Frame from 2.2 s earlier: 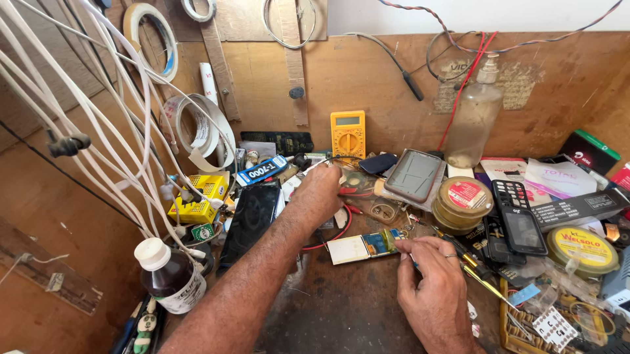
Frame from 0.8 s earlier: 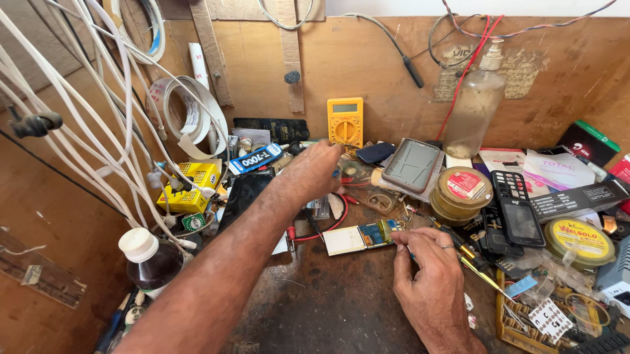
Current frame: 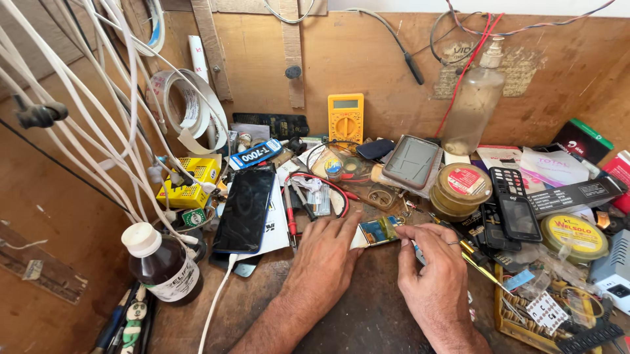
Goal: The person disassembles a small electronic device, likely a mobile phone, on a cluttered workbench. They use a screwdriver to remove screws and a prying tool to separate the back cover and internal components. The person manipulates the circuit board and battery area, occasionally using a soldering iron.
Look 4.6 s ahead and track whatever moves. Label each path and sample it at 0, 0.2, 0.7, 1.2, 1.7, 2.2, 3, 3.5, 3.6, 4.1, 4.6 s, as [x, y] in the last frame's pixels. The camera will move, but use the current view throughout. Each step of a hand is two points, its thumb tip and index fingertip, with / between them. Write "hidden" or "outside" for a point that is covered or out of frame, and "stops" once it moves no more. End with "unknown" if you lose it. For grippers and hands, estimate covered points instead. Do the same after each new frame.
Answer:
left hand: [357, 254]/[356, 212] [359, 254]/[354, 210] [358, 255]/[353, 207] [360, 254]/[348, 208] [358, 253]/[355, 229] [355, 252]/[358, 226] [441, 300]/[437, 263] [454, 295]/[449, 264] [459, 296]/[455, 266] [440, 281]/[438, 258] [388, 233]/[384, 218]
right hand: [406, 244]/[402, 231] [406, 243]/[402, 230] [405, 244]/[401, 231] [404, 243]/[400, 231] [405, 244]/[402, 231] [398, 246]/[397, 232] [364, 218]/[374, 198] [362, 217]/[373, 198] [362, 216]/[372, 197] [363, 218]/[373, 199] [375, 221]/[378, 203]

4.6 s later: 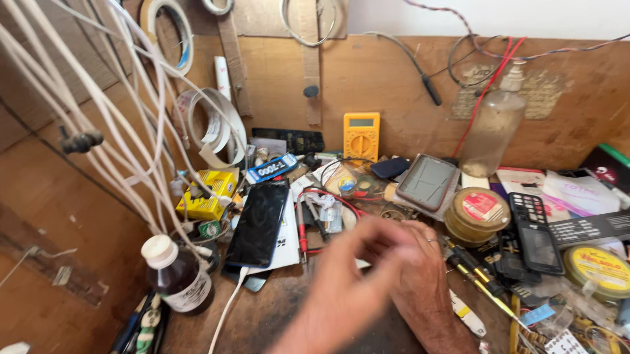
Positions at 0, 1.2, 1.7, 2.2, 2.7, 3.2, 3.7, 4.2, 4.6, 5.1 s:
left hand: [400, 262]/[396, 245] [366, 265]/[362, 225] stops
right hand: [388, 245]/[391, 227] [396, 245]/[399, 231] [395, 246]/[396, 235] [394, 246]/[394, 236] [393, 246]/[394, 236] [394, 247]/[394, 238] [399, 245]/[396, 235] [398, 246]/[396, 236] [399, 251]/[403, 235] [407, 258]/[386, 244]

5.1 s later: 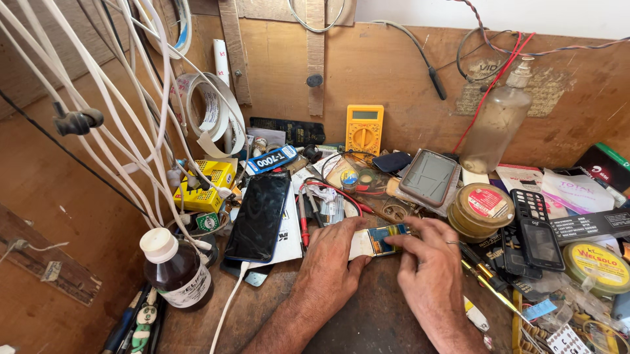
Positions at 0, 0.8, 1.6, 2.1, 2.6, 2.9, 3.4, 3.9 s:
right hand: [410, 251]/[390, 237] [414, 255]/[400, 244] [415, 245]/[414, 231] [413, 244]/[412, 232] [394, 247]/[398, 234] [401, 248]/[405, 240] stops

